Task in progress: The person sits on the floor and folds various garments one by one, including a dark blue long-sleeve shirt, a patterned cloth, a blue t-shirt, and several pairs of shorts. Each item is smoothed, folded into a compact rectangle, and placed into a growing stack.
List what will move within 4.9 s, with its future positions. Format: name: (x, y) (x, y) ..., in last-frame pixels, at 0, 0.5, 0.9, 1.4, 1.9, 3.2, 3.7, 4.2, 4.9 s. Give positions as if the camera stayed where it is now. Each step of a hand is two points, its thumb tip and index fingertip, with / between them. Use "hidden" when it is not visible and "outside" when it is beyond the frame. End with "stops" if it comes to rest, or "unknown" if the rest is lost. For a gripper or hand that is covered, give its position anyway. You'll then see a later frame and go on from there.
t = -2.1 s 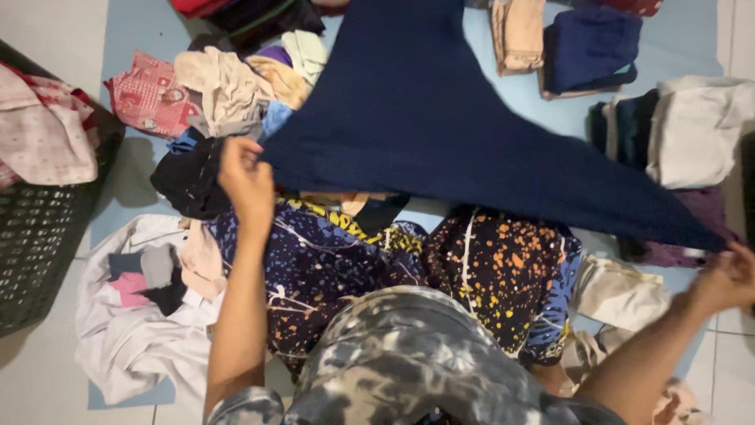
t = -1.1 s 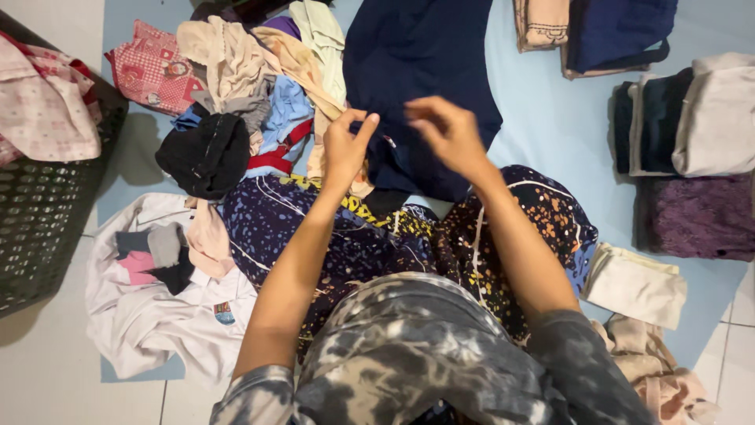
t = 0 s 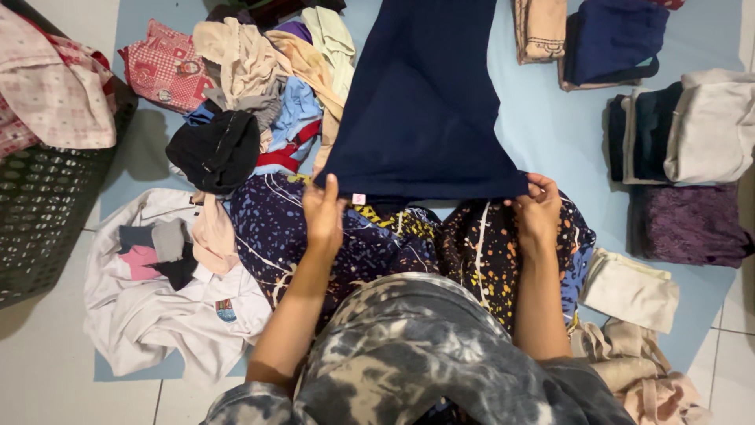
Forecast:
dark navy garment: (422, 106) (417, 66) (414, 66) (420, 55) (473, 0) (454, 160) (461, 154) (404, 141) (403, 147)
left hand: (333, 176)/(331, 171) (385, 170)/(388, 166) (404, 187)/(386, 161) (378, 42)/(359, 9) outside (304, 109)/(305, 115) (312, 103)/(292, 98) (315, 118)/(293, 113) (310, 119)/(299, 119)
right hand: (518, 198)/(528, 176) (410, 178)/(408, 161) (398, 176)/(396, 167) (455, 160)/(452, 148) (441, 166)/(435, 158) (616, 196)/(611, 176) (647, 189)/(636, 172) (434, 191)/(440, 155) (518, 170)/(525, 174)

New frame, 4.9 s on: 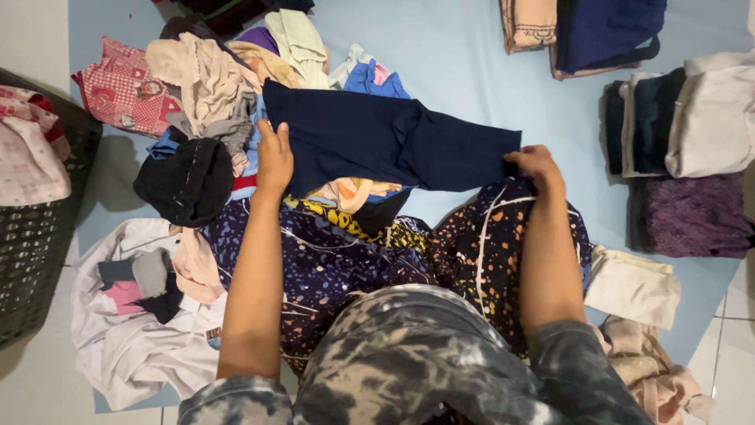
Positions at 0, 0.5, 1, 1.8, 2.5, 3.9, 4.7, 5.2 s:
dark navy garment: (387, 142) (496, 142) (468, 97) (437, 129) (387, 95) outside outside outside
left hand: (284, 123)/(273, 123) (377, 141)/(363, 129) (363, 134)/(363, 136) (395, 174)/(392, 144) (406, 152)/(401, 127) outside outside (337, 101)/(331, 80)
right hand: (510, 155)/(517, 158) (607, 128)/(623, 125) (385, 174)/(385, 146) (462, 111)/(462, 97) (442, 114)/(427, 118) (404, 161)/(411, 138) (406, 160)/(411, 139) (407, 128)/(411, 110)

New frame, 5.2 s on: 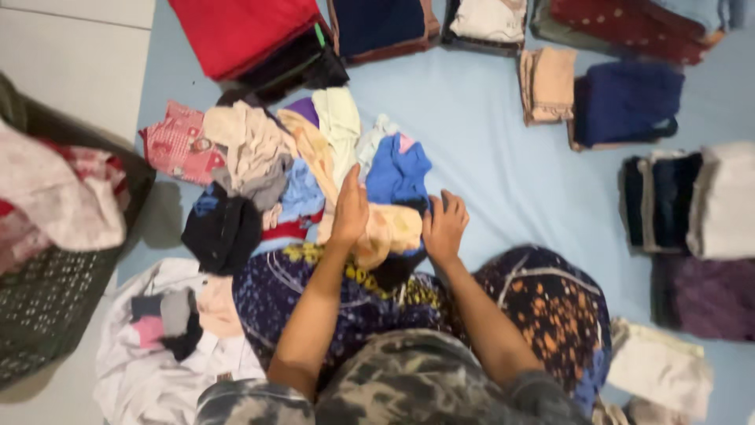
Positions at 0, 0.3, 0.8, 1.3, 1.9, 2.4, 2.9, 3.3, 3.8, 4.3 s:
peach patterned baby pants: (387, 230) (383, 239) (422, 256) (424, 242) (422, 238) (429, 252) (458, 272) (469, 284) (397, 253) (345, 265)
left hand: (362, 183)/(358, 164) (360, 221)/(353, 205) (409, 210)/(400, 201) (416, 257)/(412, 249) (414, 251)/(409, 248) (427, 240)/(419, 231) (498, 322)/(495, 301) (534, 409)/(542, 378) (355, 175)/(358, 172) (316, 192)/(321, 175)
right hand: (426, 210)/(431, 194) (423, 215)/(428, 195) (444, 244)/(441, 217) (430, 241)/(423, 224) (415, 265)/(415, 255) (439, 255)/(442, 246) (441, 209)/(426, 193) (429, 197)/(417, 174) (398, 262)/(385, 232) (558, 220)/(574, 200)

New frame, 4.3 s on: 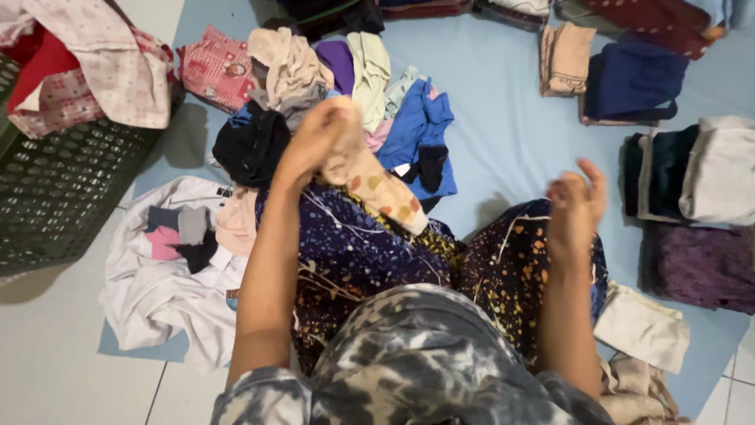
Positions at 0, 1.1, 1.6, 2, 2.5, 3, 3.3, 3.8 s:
peach patterned baby pants: (368, 177) (435, 166) (471, 151) (475, 161) (465, 180) (464, 159) (454, 194) (487, 177)
left hand: (343, 122)/(350, 109) (495, 198)/(503, 179) (504, 243)/(515, 225) (478, 233)/(482, 217) (454, 177)/(452, 181) (377, 67)/(381, 76) (491, 138)/(480, 141) (516, 105)/(491, 97)
right hand: (563, 174)/(579, 159) (451, 147)/(447, 138) (454, 133)/(453, 118) (454, 117)/(453, 97) (423, 148)/(422, 122) (598, 215)/(592, 200) (641, 208)/(655, 198) (577, 137)/(562, 155)

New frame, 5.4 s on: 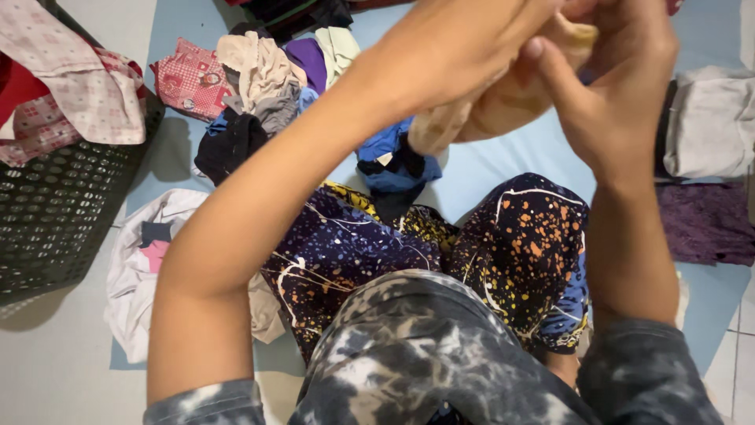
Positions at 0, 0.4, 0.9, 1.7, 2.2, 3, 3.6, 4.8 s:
peach patterned baby pants: (501, 94) (524, 111) (408, 146) (411, 148) (431, 159) (413, 170) (412, 190) (627, 63)
left hand: (548, 8)/outside (606, 17)/(599, 37) (337, 131)/(334, 116) (326, 140)/(325, 128) (381, 176)/(376, 153) (400, 183)/(386, 146) (391, 163)/(389, 167) (419, 189)/(414, 176)
right hand: (530, 42)/(568, 12) (616, 55)/(660, 21) (545, 143)/(555, 137) (495, 158)/(487, 150) (482, 146)/(493, 143) (439, 153)/(435, 141) (432, 176)/(426, 170) (613, 81)/(632, 65)

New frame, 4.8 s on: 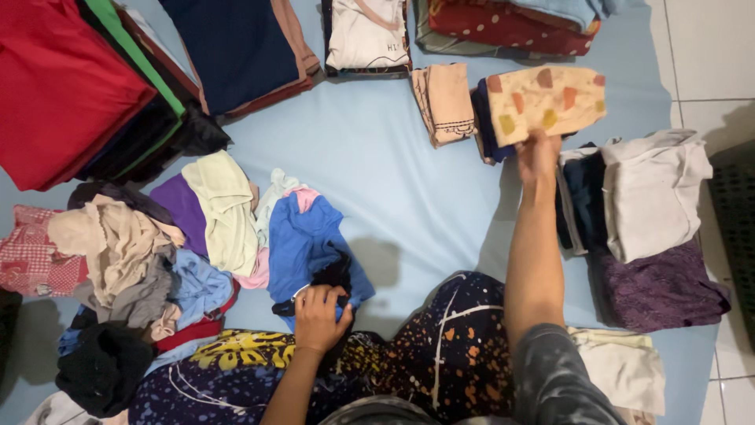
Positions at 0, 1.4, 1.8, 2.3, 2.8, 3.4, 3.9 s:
peach patterned baby pants: (545, 104) (534, 120) stops
blue t-shirt with black sleeves: (313, 254) (304, 257) (324, 288) (363, 419) (407, 282) (322, 263) (332, 241)
left hand: (350, 307)/(341, 292) (343, 291)/(336, 289) (298, 300)/(304, 294) outside (164, 257)/(175, 237) (350, 335)/(344, 326) (361, 328)/(359, 318)
right hand: (534, 130)/(551, 107) (336, 276)/(332, 248) (377, 272)/(388, 273) (403, 424)/(403, 374) (500, 395)/(530, 400) (357, 415)/(345, 392) (353, 415)/(342, 389)

